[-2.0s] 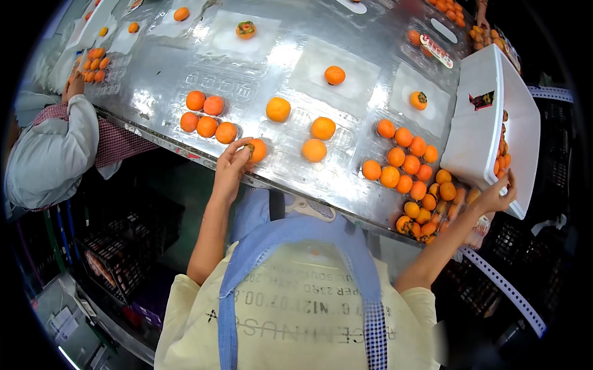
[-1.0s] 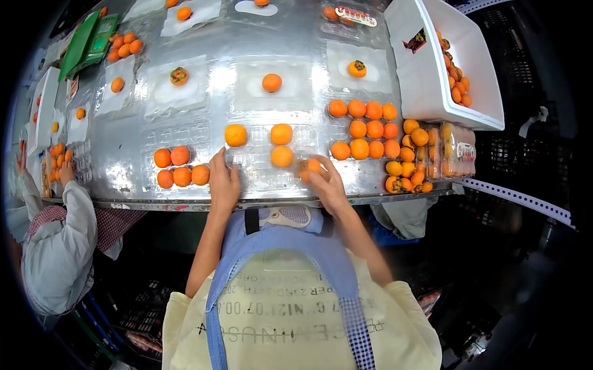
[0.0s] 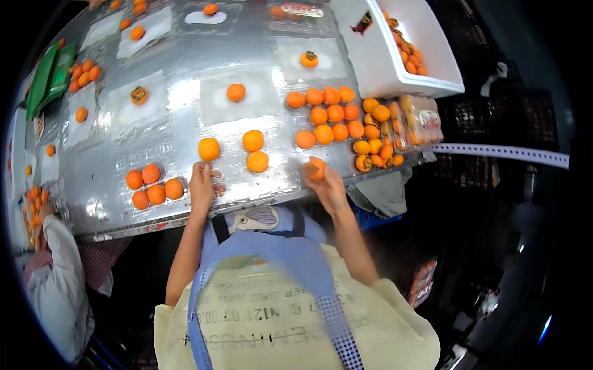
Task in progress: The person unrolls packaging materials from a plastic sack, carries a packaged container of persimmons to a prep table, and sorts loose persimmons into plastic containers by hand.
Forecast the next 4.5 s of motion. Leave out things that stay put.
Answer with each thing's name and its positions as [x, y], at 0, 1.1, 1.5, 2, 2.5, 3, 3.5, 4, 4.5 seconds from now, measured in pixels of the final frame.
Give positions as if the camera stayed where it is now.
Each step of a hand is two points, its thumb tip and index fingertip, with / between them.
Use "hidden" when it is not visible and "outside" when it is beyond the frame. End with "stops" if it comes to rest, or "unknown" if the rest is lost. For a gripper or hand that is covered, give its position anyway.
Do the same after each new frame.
orange persimmon: [315, 168] [308, 162] [337, 163] stops
yellow-orange persimmon: [361, 147] [361, 147] [361, 147] [364, 148] [281, 139] [275, 139] stops
yellow-orange persimmon: [381, 113] [381, 113] [381, 113] [381, 113] [381, 113] [381, 113] [381, 112] [381, 111] [302, 146]
left hand: [207, 165]/[209, 165] [209, 168]/[212, 167] [210, 167]/[212, 167] [217, 171]/[201, 164] [250, 178]/[251, 172] [245, 170]/[247, 166] stops
right hand: [328, 165]/[312, 159] [309, 171]/[313, 149] [343, 164]/[350, 149] [358, 150]/[369, 138] [278, 146]/[284, 126] [283, 148]/[275, 130] [369, 108]/[372, 98] [379, 117]/[389, 103] [307, 155]/[307, 133]

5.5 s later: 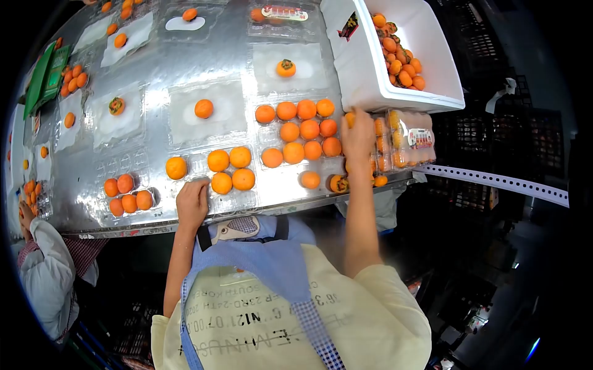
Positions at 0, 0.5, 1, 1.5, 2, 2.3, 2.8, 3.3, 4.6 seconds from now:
yellow-orange persimmon: [350, 119] [354, 118] [200, 161] stops
left hand: [205, 187]/[206, 185] [196, 199]/[192, 194] stops
right hand: [343, 117]/[354, 112] [347, 123]/[364, 114] [200, 175]/[202, 149] [195, 175]/[189, 159] [198, 172]/[186, 160] [198, 172]/[190, 157] [197, 172]/[186, 157] [330, 138]/[339, 125] [212, 197]/[212, 163]

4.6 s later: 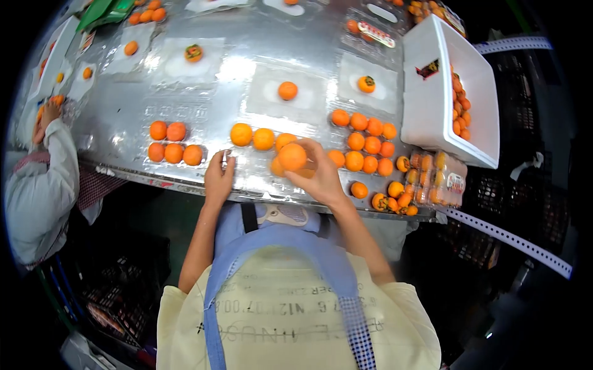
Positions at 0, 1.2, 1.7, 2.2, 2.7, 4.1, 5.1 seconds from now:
orange persimmon: [293, 156] [232, 157] [233, 157] [238, 157] [240, 157] [237, 157] [237, 149]
yellow-orange persimmon: hidden hidden hidden hidden hidden [309, 165] [270, 162]
right hand: [286, 174]/[296, 143] [239, 164]/[239, 153] [238, 168]/[239, 148] [289, 165]/[306, 128] [364, 171]/[380, 151] [321, 170]/[317, 152] [266, 175]/[271, 149]

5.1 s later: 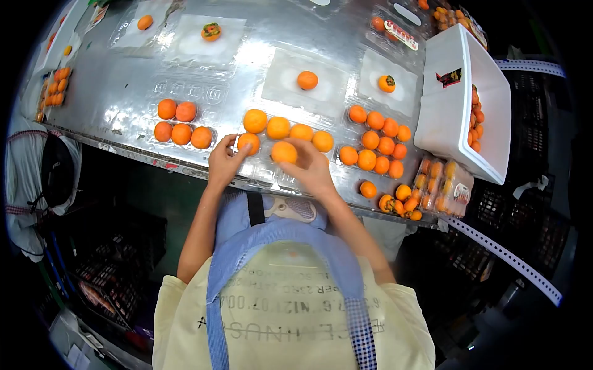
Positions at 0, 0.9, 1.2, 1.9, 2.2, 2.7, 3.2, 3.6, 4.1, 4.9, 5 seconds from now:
yellow-orange persimmon: [284, 153] [269, 151] [270, 150] [273, 137] stops
yellow-orange persimmon: hidden hidden hidden [406, 190] [400, 190] [408, 178] [243, 156] [241, 154] [236, 153] [244, 155] [243, 152]
yellow-orange persimmon: hidden hidden hidden hidden hidden hidden hidden [389, 201] [396, 200] [299, 170] [281, 166]
left hand: [249, 147]/[238, 138] [248, 147]/[238, 138] [249, 147]/[239, 138] [235, 148]/[233, 145] [239, 146]/[236, 144] [240, 146]/[239, 145] [229, 141]/[241, 145] [242, 154]/[242, 145] [247, 158]/[241, 143] [260, 165]/[252, 143] [271, 170]/[266, 152]
right hand: [280, 166]/[287, 139] [270, 159]/[271, 144] [271, 163]/[273, 142] [402, 188]/[411, 183] [399, 198]/[408, 189] [398, 181]/[415, 171] [240, 168]/[246, 144] [238, 167]/[248, 146] [385, 199]/[397, 195] [288, 186]/[298, 157] [272, 182]/[281, 155]

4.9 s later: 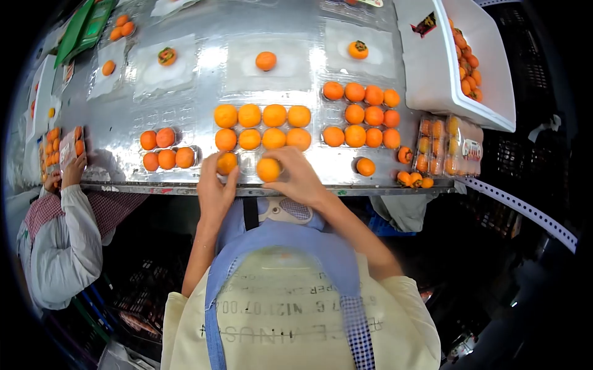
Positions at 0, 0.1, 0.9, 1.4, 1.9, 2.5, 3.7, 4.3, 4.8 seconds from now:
yellow-orange persimmon: [269, 169] [251, 169] [255, 162] [269, 165] [264, 163] [259, 161] hidden [247, 162] [247, 162]
orange persimmon: hidden hidden hidden hidden [383, 174] [386, 173] [276, 164] stops
orange persimmon: hidden hidden [441, 183] [433, 184] [414, 179] hidden [308, 175] [294, 166] [295, 163]
left hand: [239, 171]/[226, 151] [249, 173]/[242, 157] [246, 168]/[240, 158] [267, 161]/[271, 153] [277, 168]/[282, 163] [273, 170]/[276, 165] [276, 173]/[275, 153] [233, 161]/[233, 151] [280, 172]/[270, 154]
right hand: [270, 185]/[271, 154] [253, 185]/[254, 156] [300, 166]/[311, 149] [419, 177]/[431, 182] [400, 173]/[409, 174] [383, 181]/[396, 168] [300, 190]/[311, 164] [295, 179]/[297, 154] [294, 174]/[300, 153]

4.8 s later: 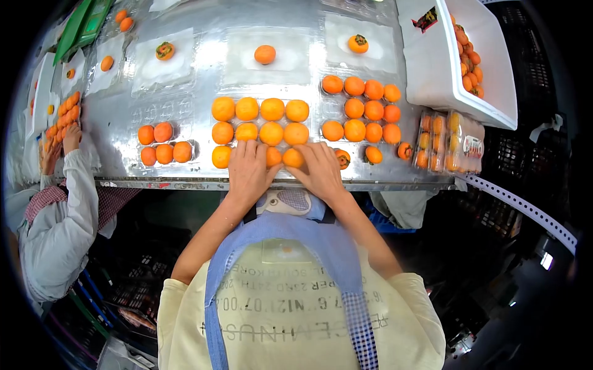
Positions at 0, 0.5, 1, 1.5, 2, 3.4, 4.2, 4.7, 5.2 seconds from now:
clear plastic clamshell container: [260, 102] [260, 102] [260, 102] [260, 102] [260, 102] [266, 104] [260, 133] [260, 133] [257, 119]
orange persimmon: [271, 156] [275, 163] [529, 79] hidden hidden hidden hidden hidden hidden
orange persimmon: [372, 154] [372, 154] [372, 154] [375, 158] [292, 161] [268, 158] hidden hidden hidden
orange persimmon: [265, 55] [265, 55] [265, 55] [265, 55] [265, 55] [264, 56] [391, 158] stops
left hand: [278, 166]/[268, 148] [281, 173]/[271, 152] [270, 165]/[267, 148] [267, 165]/[267, 152] [223, 152]/[221, 144] [226, 63]/[214, 60] [203, 143]/[213, 128] [214, 162]/[218, 140] [228, 169]/[230, 160]
right hand: [292, 168]/[298, 147] [283, 179]/[279, 152] [486, 95]/[480, 87] [368, 163]/[380, 153] [297, 173]/[300, 148] [260, 67]/[263, 42] [385, 162]/[403, 155] [298, 174]/[307, 159] [295, 150]/[300, 147]

